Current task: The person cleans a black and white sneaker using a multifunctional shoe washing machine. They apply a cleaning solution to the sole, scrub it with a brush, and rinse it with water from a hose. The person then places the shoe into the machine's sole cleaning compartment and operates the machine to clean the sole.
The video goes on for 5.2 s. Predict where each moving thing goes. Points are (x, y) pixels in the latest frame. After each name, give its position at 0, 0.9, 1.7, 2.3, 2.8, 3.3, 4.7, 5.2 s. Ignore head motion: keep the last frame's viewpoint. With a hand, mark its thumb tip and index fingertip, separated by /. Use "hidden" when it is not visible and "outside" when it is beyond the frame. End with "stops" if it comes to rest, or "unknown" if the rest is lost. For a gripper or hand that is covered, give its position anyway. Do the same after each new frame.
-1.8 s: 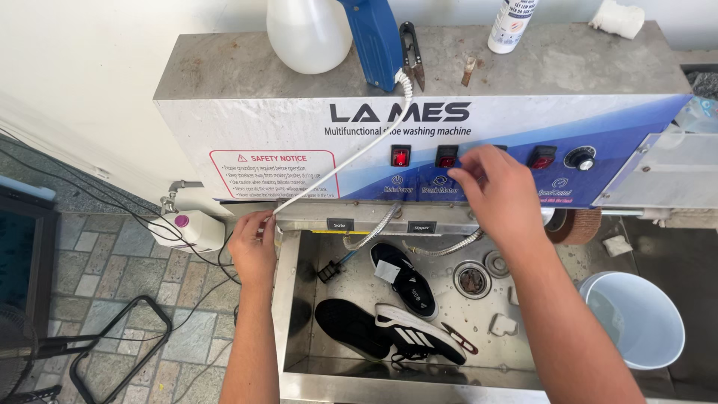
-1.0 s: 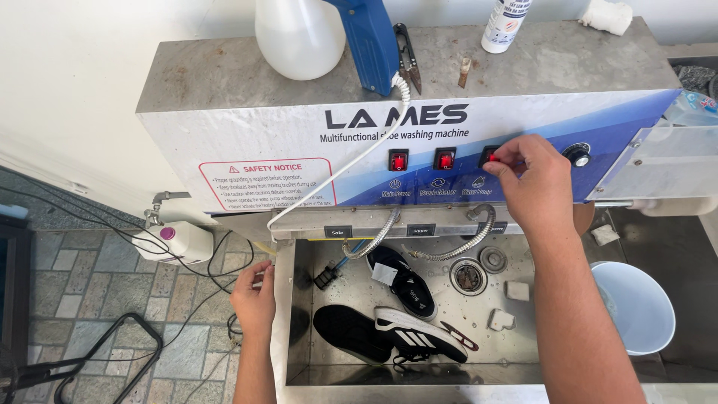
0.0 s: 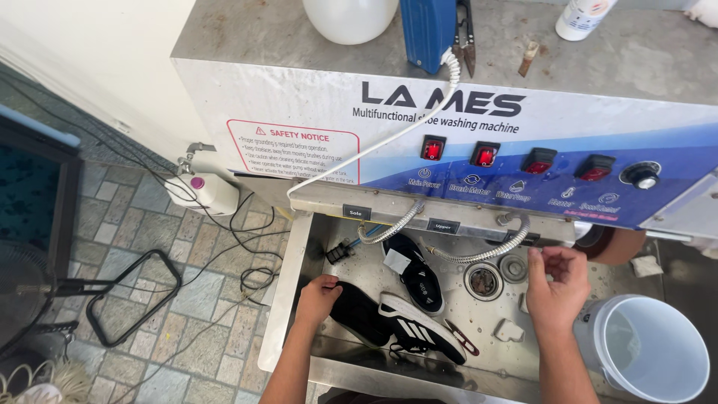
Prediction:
black sneaker with white stripes: (420, 330) (420, 330) (416, 335) (414, 353) (358, 291) (351, 286) (357, 264) (361, 254)
left hand: (340, 288)/(335, 280) (377, 307)/(373, 296) (418, 329)/(389, 308) (406, 329)/(417, 344) (355, 318)/(346, 305) (348, 225)/(371, 230) (343, 212)/(361, 211) (344, 211)/(362, 210)
right hand: (533, 251)/(548, 252) (553, 222)/(571, 229) (433, 363)/(436, 326) (446, 344)/(426, 319) (368, 315)/(381, 296) (358, 309)/(378, 279) (354, 280)/(372, 257) (370, 255)/(380, 246)

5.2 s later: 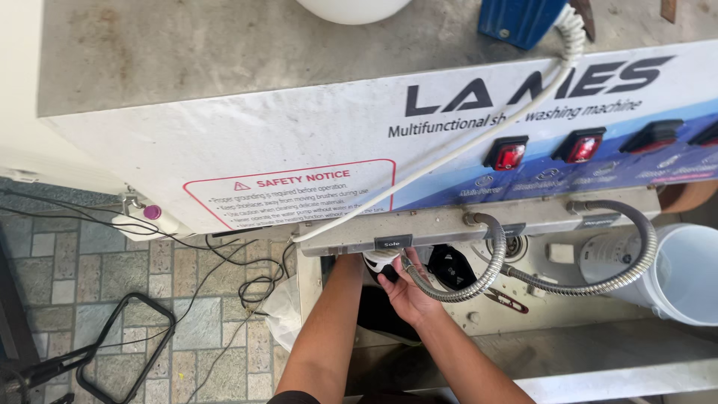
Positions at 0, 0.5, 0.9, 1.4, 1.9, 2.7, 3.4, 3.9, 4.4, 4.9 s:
black sneaker with white stripes: (384, 260) (385, 259) (382, 259) (385, 259) (385, 261) (384, 259) (396, 271) (419, 294) (469, 309) (570, 293)
left hand: (341, 207)/(359, 199) (356, 224)/(377, 217) (355, 225)/(378, 216) (355, 226)/(379, 219) (354, 229)/(378, 221) (356, 226)/(377, 221) (344, 221)/(369, 211) (367, 258)/(376, 234) (431, 289)/(430, 269) (531, 302)/(494, 242)
right hand: (397, 261)/(402, 244) (401, 246)/(403, 239) (399, 243)/(401, 238) (405, 244)/(405, 237) (406, 248)/(407, 242) (401, 253)/(407, 242) (431, 285)/(413, 273) (473, 308)/(449, 293) (538, 309)/(508, 298) (600, 346)/(624, 294)

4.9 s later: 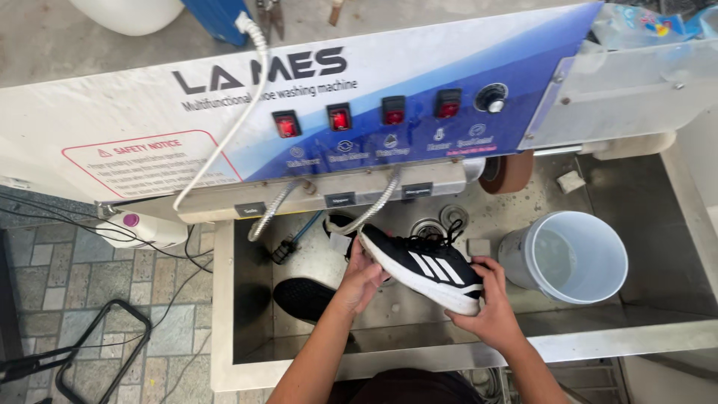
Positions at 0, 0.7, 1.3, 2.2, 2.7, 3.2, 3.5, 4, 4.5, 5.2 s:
black sneaker with white stripes: (424, 269) (474, 274) (455, 252) outside outside outside outside outside outside outside
left hand: (382, 271)/(372, 230) (460, 271)/(443, 221) (470, 302)/(441, 250) outside outside outside outside outside outside outside
right hand: (450, 315)/(468, 271) (506, 336)/(487, 288) (434, 318)/(451, 281) outside outside outside unknown

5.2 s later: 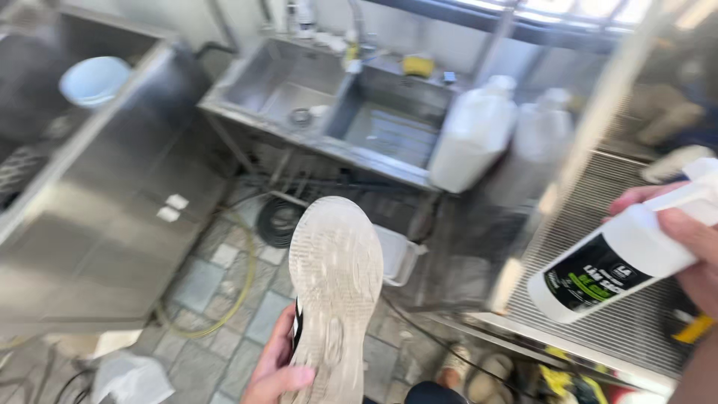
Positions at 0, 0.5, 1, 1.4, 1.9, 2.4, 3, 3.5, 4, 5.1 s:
black sneaker with white stripes: (333, 303) (159, 359) (1, 313) outside outside outside outside stops
white spray bottle with black label: (619, 254) (342, 257) (133, 215) (44, 198) outside outside outside outside outside outside
left hand: (309, 364)/(313, 295) (157, 397)/(159, 355) (19, 327)/(12, 316) outside outside outside outside outside outside outside
right hand: (655, 221)/(634, 214) (351, 228)/(340, 211) (82, 230)/(67, 225) (25, 231)/(4, 232) outside outside outside outside outside outside

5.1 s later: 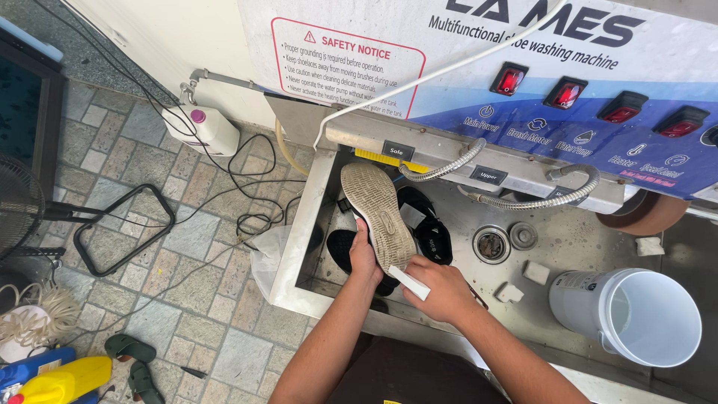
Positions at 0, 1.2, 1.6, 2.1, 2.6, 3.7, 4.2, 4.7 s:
black sneaker with white stripes: (378, 219) (378, 220) (383, 228) (388, 231) (395, 238) (391, 233) stops
white spray bottle with black label: (432, 292) (449, 287) (429, 284) (426, 274) (426, 263) (428, 282) (441, 272) (443, 272)
left hand: (358, 221)/(378, 217) (358, 222)/(383, 216) (363, 229)/(383, 224) (367, 233)/(385, 231) (372, 239)/(387, 236) (371, 234)/(386, 232) (371, 233)/(383, 230) (371, 233)/(376, 224)
right hand: (405, 289)/(407, 279) (424, 280)/(429, 275) (404, 280)/(407, 273) (399, 265)/(402, 257) (393, 260)/(393, 245) (391, 282)/(403, 274) (400, 256)/(414, 252) (403, 264)/(412, 247)

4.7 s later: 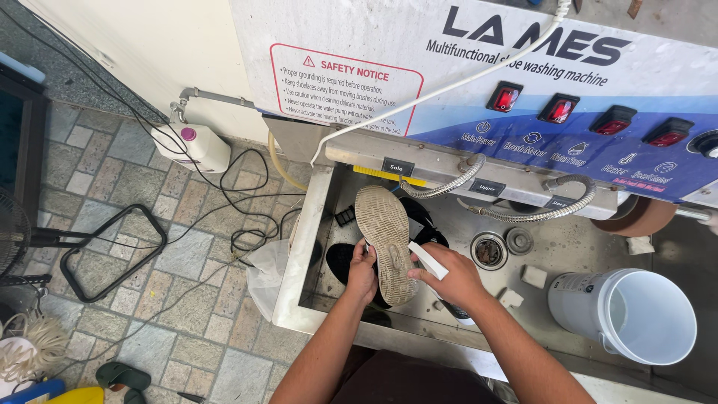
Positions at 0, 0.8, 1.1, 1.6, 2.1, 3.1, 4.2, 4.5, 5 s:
black sneaker with white stripes: (386, 244) (390, 246) (398, 254) (398, 251) (400, 252) (401, 254) (394, 250) (398, 253) (401, 250)
white spray bottle with black label: (447, 283) (449, 287) (442, 277) (428, 274) (432, 270) (441, 265) (455, 280) (455, 276) (442, 276)
left hand: (371, 245)/(376, 236) (363, 235)/(391, 233) (373, 244)/(390, 238) (372, 243)/(391, 240) (373, 244)/(391, 239) (376, 245)/(395, 243) (371, 241)/(387, 233) stops
right hand: (407, 277)/(414, 259) (407, 274)/(420, 267) (399, 266)/(409, 256) (391, 265)/(400, 260) (395, 249)/(399, 244) (408, 234)/(414, 233) (421, 251)/(429, 252) (419, 242)/(426, 240) (403, 253)/(410, 248)

